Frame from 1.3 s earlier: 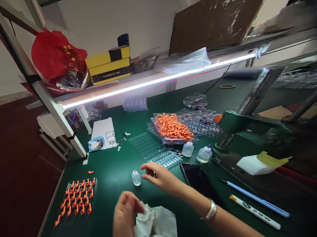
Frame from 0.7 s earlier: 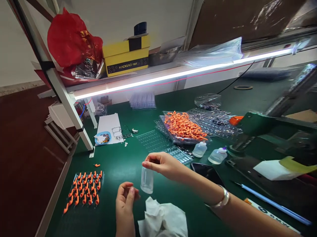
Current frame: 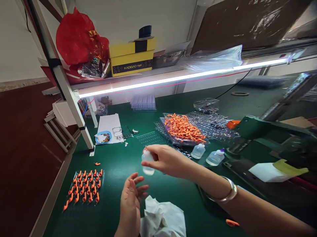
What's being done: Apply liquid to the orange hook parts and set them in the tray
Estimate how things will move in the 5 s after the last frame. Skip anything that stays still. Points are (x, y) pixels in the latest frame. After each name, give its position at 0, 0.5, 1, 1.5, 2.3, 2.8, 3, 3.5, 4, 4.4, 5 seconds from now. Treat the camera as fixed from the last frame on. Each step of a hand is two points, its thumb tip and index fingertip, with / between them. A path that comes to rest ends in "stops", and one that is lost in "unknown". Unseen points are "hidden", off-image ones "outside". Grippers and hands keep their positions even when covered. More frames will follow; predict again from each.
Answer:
clear squeeze bottle with orange needle tip: (148, 163) (146, 157) (146, 157) (146, 159) (145, 163) (149, 165) (148, 163) (147, 168) (147, 169) (141, 178) (150, 171)
left hand: (132, 179)/(137, 176) (128, 178)/(129, 177) (129, 178)/(130, 178) (130, 178)/(130, 178) (130, 178)/(130, 178) (130, 179)/(129, 177) (129, 179)/(129, 177) (130, 178)/(129, 177) (129, 178)/(129, 177) (150, 185)/(142, 176) (152, 178)/(146, 165)
right hand: (141, 164)/(144, 163) (138, 155)/(149, 157) (137, 151)/(154, 154) (137, 153)/(153, 156) (137, 157)/(150, 160) (143, 161)/(148, 159) (142, 161)/(147, 160) (139, 162)/(147, 162) (139, 162)/(147, 163) (140, 174)/(143, 171) (194, 142)/(198, 140)

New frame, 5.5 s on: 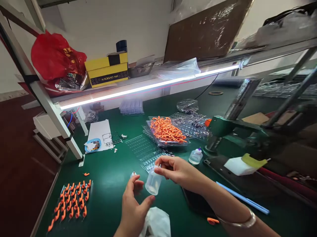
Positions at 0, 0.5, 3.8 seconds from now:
clear squeeze bottle with orange needle tip: (134, 176) (134, 176) (155, 186)
clear squeeze bottle: (154, 181) (146, 190) (191, 162)
left hand: (153, 195)/(141, 176) (154, 203)/(146, 193) unknown
right hand: (150, 169)/(155, 172) (151, 176)/(149, 176) (156, 192)/(150, 188)

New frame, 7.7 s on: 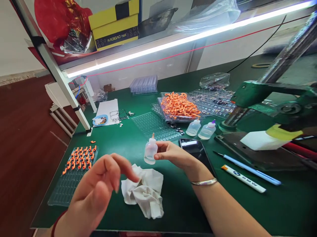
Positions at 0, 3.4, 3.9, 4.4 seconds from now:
clear squeeze bottle with orange needle tip: (151, 151) hidden hidden (144, 149)
clear tray heaped with orange hooks: (179, 106) hidden hidden (161, 91)
right hand: (150, 154)/(146, 152) (167, 115)/(167, 114) unknown

